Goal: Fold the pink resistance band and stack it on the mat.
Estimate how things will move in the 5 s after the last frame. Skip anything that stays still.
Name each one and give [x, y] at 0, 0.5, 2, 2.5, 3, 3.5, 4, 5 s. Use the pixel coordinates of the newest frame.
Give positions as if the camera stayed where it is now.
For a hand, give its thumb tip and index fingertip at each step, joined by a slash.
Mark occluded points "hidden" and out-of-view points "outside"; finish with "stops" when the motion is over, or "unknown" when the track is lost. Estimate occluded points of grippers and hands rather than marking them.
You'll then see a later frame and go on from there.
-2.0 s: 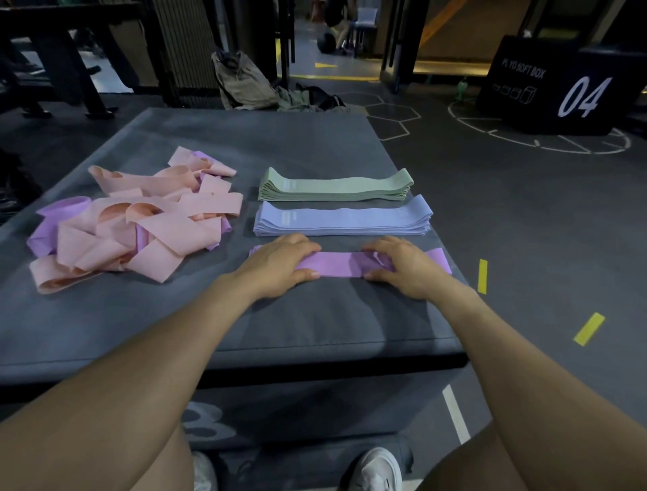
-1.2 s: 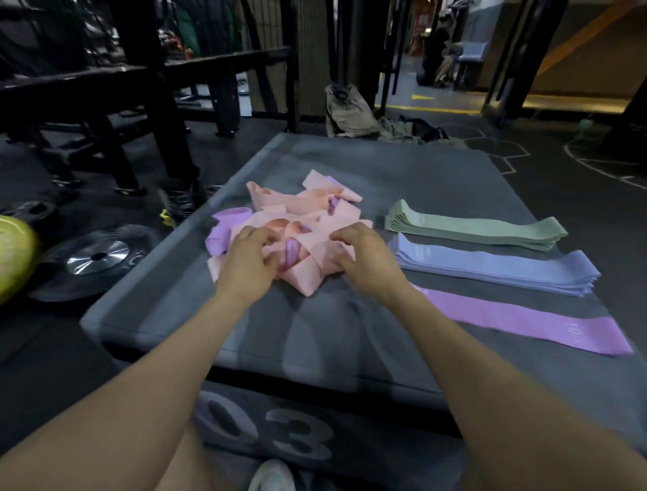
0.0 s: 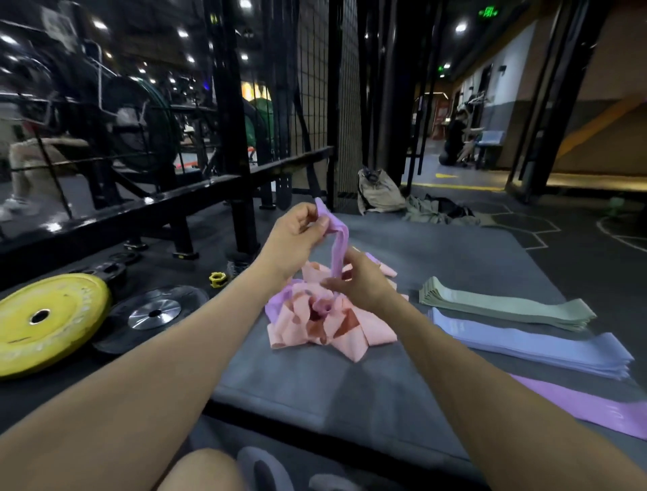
purple resistance band: [339, 243] [366, 277] [370, 335] [389, 404] [396, 412] [471, 386] [541, 393] [534, 393]
left hand: [324, 221]/[331, 222] [308, 211]/[315, 208] [293, 318]/[289, 326] [302, 384]/[301, 364] [308, 383]/[296, 378] [370, 327]/[366, 345] [429, 335]/[430, 343] [420, 352]/[424, 346]
right hand: [322, 280]/[331, 261] [373, 265]/[381, 276] [450, 316]/[462, 316] [484, 388]/[468, 369] [502, 409]/[493, 406] [576, 396]/[588, 401] outside outside

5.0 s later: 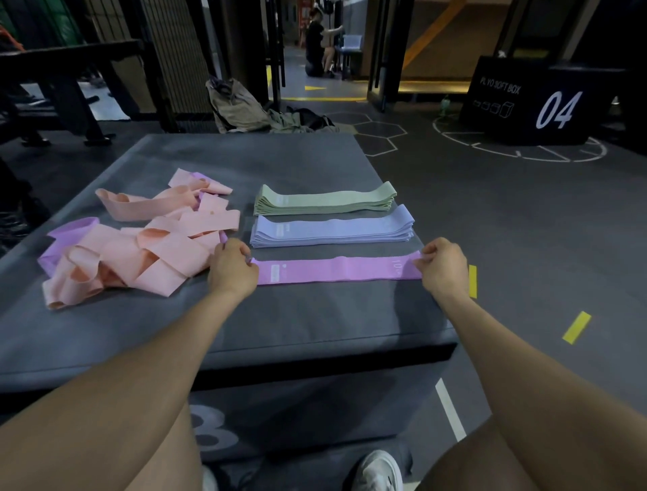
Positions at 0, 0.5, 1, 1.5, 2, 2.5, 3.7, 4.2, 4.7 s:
purple resistance band: [337, 269] [317, 262] [248, 282] stops
purple resistance band: [65, 241] [65, 241] [65, 241] [65, 241] [65, 241] [65, 241] [37, 131] [140, 240] [153, 264]
left hand: [245, 263]/[248, 256] [290, 283]/[285, 249] [326, 274]/[326, 238] [355, 272]/[357, 250] [291, 252]/[293, 230] [121, 229]/[126, 211] [18, 121]/[25, 126] [137, 248]/[123, 244] [89, 240]/[93, 251]
right hand: [422, 259]/[426, 252] [340, 281]/[337, 252] [371, 274]/[366, 239] [384, 276]/[384, 261] [310, 253]/[305, 229] [178, 228]/[180, 216] [41, 127]/[63, 114] [182, 195]/[185, 214] [199, 209]/[199, 225]

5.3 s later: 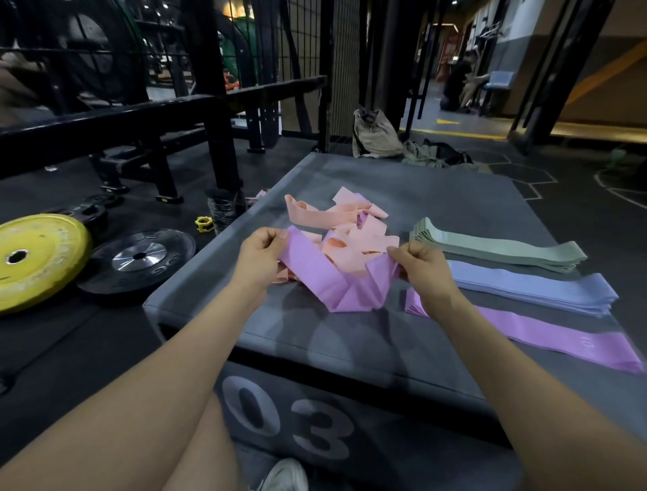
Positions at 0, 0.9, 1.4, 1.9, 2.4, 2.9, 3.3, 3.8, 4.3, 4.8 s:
purple resistance band: [339, 286] [332, 295] [335, 280] [333, 270] [351, 284] [334, 258] [369, 240] [398, 244] [404, 256] [423, 281]
left hand: [285, 233]/[289, 240] [291, 256]/[297, 266] [266, 266]/[273, 256] [248, 255]/[245, 248] [331, 268]/[330, 252] [350, 187]/[357, 185] [380, 122]/[381, 120] [386, 147]/[400, 151] [415, 162]/[421, 172] [416, 196]/[411, 187]
right hand: [387, 248]/[391, 265] [360, 292]/[397, 290] [410, 267]/[398, 260] [408, 254]/[407, 259] [386, 265]/[380, 256] [380, 199]/[375, 191] [378, 164]/[406, 156] [445, 155]/[456, 176] [443, 184]/[455, 204] [452, 179]/[461, 186]

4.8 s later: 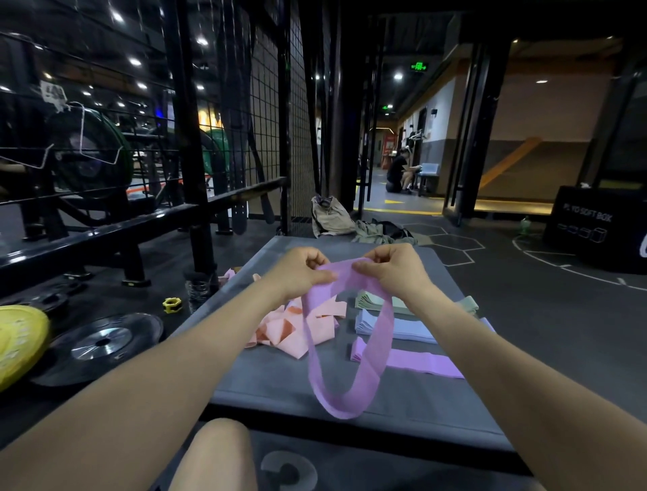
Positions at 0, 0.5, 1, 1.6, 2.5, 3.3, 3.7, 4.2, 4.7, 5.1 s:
purple resistance band: [349, 329] [334, 322] [356, 323] [346, 329] [344, 321] [376, 319] [380, 330] [371, 347] [382, 346] [391, 390]
left hand: [335, 275]/[332, 269] [299, 273]/[305, 273] [342, 280]/[340, 279] [338, 255]/[338, 265] [349, 285]/[350, 272] [341, 333]/[337, 330] [298, 347]/[304, 340] [294, 362]/[311, 353] [317, 325]/[325, 328] [315, 379]/[321, 363]
right hand: [355, 263]/[358, 268] [380, 269]/[377, 268] [368, 266]/[367, 262] [364, 278]/[356, 264] [358, 261]/[360, 262] [449, 274]/[437, 278] [454, 301]/[444, 304] [461, 321]/[453, 327] [465, 330]/[460, 341] [472, 392]/[471, 377]

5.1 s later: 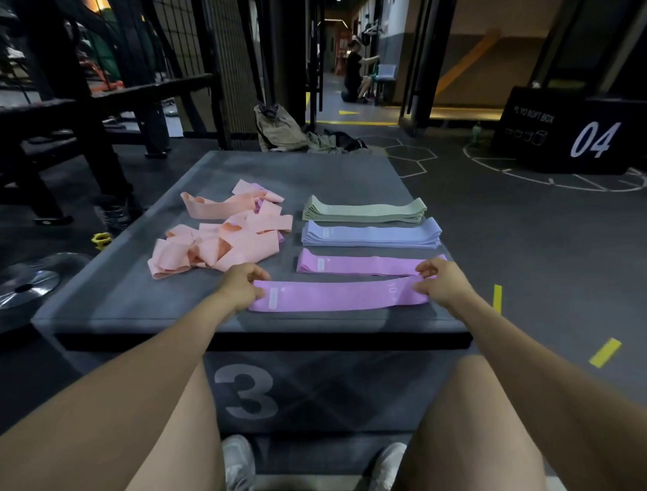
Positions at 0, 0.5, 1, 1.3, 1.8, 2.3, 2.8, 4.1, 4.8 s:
purple resistance band: [339, 296] [341, 299] [374, 261] [380, 261] [379, 261] [378, 262] [357, 255] stops
purple resistance band: hidden hidden hidden hidden hidden hidden hidden [229, 216] [235, 181]
pile of pink resistance bands: [224, 235] [224, 235] [224, 235] [224, 235] [224, 235] [224, 235] [224, 235] [219, 221] [191, 197]
left hand: [259, 295]/[265, 279] [258, 299]/[254, 293] [295, 247]/[296, 242] [309, 250]/[308, 245] [304, 257]/[302, 256] [306, 253]/[297, 252] [332, 276]/[330, 244] [242, 251]/[241, 231] [236, 180]/[225, 167]
right hand: [417, 287]/[416, 274] [417, 293]/[421, 290] [454, 262]/[457, 258] [452, 259]/[457, 255] [452, 262]/[457, 260] [450, 259]/[458, 256] [382, 278]/[378, 251] [283, 233]/[284, 236] [244, 143]/[244, 142]

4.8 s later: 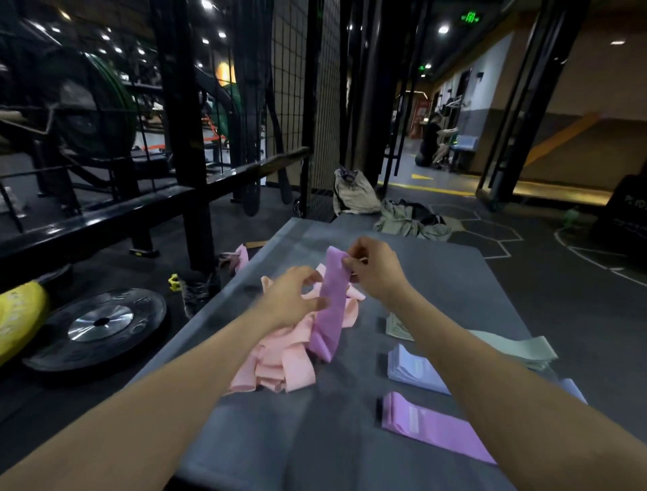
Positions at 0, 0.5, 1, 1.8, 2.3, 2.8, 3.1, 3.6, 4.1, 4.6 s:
purple resistance band: [331, 304] [350, 283] [331, 336] [332, 358] [322, 351] [329, 343] [342, 355] [368, 371] [424, 388] [494, 428]
left hand: [330, 299]/[318, 277] [342, 257]/[346, 246] [322, 259]/[324, 260] [303, 276]/[290, 297] [268, 334]/[245, 339] [252, 336]/[244, 339] [261, 342]/[245, 346] [298, 356]/[297, 343] [342, 357]/[341, 354] [393, 382]/[403, 381]
right hand: [348, 260]/[350, 264] [377, 222]/[383, 226] [359, 264]/[358, 275] [363, 296]/[383, 315] [391, 338]/[409, 349] [413, 335]/[423, 340] [428, 345]/[427, 334] [474, 363]/[448, 355] [504, 403]/[527, 399] [625, 455]/[590, 435]

